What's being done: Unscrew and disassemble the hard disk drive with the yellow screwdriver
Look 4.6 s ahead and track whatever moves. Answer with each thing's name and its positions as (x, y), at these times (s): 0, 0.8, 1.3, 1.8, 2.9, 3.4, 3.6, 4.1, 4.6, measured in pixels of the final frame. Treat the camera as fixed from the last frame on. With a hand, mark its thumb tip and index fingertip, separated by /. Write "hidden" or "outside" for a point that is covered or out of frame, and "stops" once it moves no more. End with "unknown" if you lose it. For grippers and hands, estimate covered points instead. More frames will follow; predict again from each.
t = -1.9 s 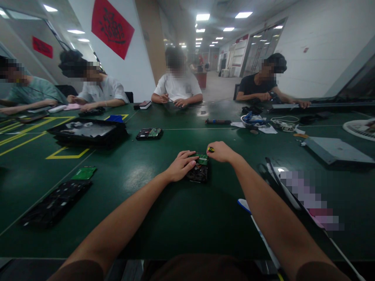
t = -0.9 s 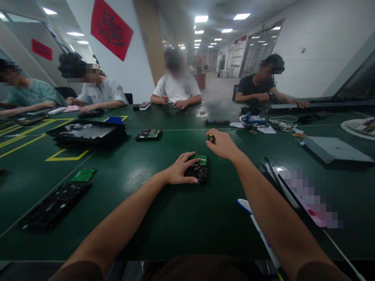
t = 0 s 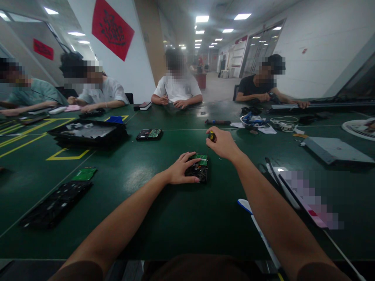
right hand: (208, 139)/(206, 134) (207, 133)/(206, 134) (209, 130)/(204, 134) (207, 130)/(202, 135) (207, 134)/(208, 136) (202, 133)/(201, 138) (202, 133)/(204, 138) (207, 133)/(210, 135) (205, 130)/(205, 135)

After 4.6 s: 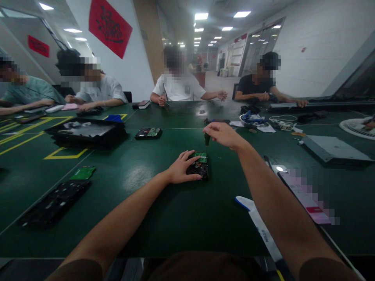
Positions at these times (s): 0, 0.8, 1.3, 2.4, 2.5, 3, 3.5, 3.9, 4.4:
yellow and black screwdriver: (207, 141) (209, 140) (209, 138) (215, 139) (217, 139) (222, 139) (225, 137) (227, 136) (229, 137)
right hand: (205, 128)/(205, 133) (210, 137)/(208, 130) (209, 140)/(207, 130) (214, 144)/(216, 131) (216, 143)/(218, 130) (222, 141)/(224, 129) (224, 140)/(228, 128) (225, 140)/(231, 127) (227, 142)/(233, 129)

